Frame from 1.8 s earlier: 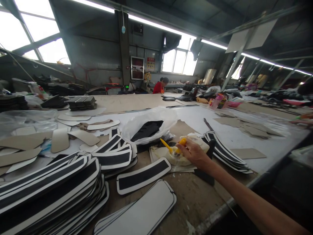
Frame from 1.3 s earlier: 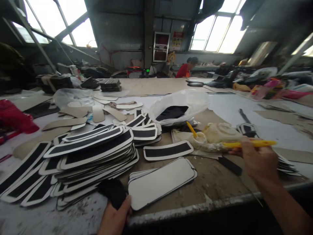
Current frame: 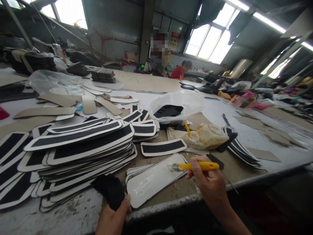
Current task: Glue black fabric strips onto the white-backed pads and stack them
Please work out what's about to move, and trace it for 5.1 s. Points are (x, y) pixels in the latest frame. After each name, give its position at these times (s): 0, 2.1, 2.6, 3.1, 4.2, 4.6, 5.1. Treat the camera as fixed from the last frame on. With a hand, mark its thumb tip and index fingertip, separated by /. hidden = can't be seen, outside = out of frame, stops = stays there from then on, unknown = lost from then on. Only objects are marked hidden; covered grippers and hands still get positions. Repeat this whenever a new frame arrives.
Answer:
yellow-handled glue brush: (194, 166) (157, 212) (185, 203) (206, 178) (150, 173) (175, 162) (179, 157)
bundle of black fabric strips: (111, 189) hidden hidden outside (100, 199) (108, 190) (113, 187)
black fabric strip: hidden (136, 207) (169, 191) (183, 180) (152, 182) (160, 179) (159, 177)
right hand: (190, 161)/(189, 163) (140, 218)/(150, 221) (171, 186)/(173, 192) (189, 179)/(185, 178) (149, 179)/(153, 182) (173, 170)/(177, 172) (178, 161)/(180, 161)

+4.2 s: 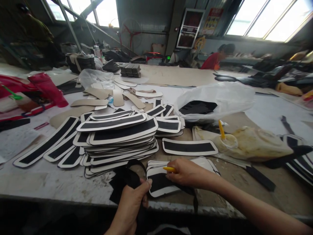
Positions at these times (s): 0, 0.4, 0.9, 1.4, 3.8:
yellow-handled glue brush: (171, 170) (202, 166) (207, 161) (206, 159) (219, 162)
bundle of black fabric strips: (125, 181) (131, 175) (135, 174) stops
black fabric strip: (174, 180) (183, 179) (181, 177) stops
right hand: (170, 176)/(173, 180) (199, 173)/(203, 177) (204, 164)/(207, 166) (203, 163)/(205, 167) (216, 161)/(213, 164)

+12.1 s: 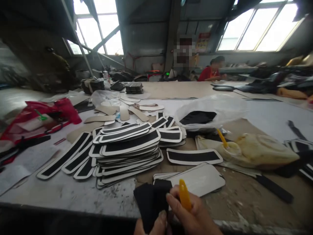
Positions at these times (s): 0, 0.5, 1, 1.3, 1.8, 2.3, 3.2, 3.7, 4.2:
yellow-handled glue brush: (185, 198) (192, 205) (215, 193) (201, 200) (177, 183) (179, 178) (180, 176) (176, 177) (178, 177)
bundle of black fabric strips: hidden hidden (135, 225) (137, 197) (140, 188) (139, 187) (143, 182) stops
black fabric strip: (164, 191) (174, 197) (214, 213) (193, 219) (179, 196) (182, 189) stops
right hand: (168, 196)/(173, 204) (175, 191)/(177, 202) (194, 194)/(207, 202) (188, 213)/(196, 225) (176, 193)/(184, 194) (176, 185)/(184, 189) (176, 187)/(186, 190) (175, 187)/(183, 190) (177, 185)/(184, 190)

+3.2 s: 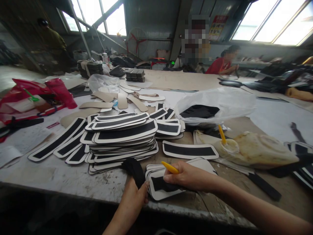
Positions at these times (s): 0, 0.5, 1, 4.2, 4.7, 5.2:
yellow-handled glue brush: (172, 169) (168, 170) (170, 169) (206, 162) (226, 164) (248, 169)
black fabric strip: (174, 183) (171, 183) (172, 182) (181, 178) (181, 177) (188, 177)
white rounded pad: (181, 178) (181, 178) (181, 178) (181, 178) (181, 178) (188, 179)
right hand: (167, 179)/(176, 184) (165, 178)/(174, 182) (168, 177)/(175, 182) (206, 163)/(209, 162) (220, 161)/(219, 167) (224, 163)/(228, 172)

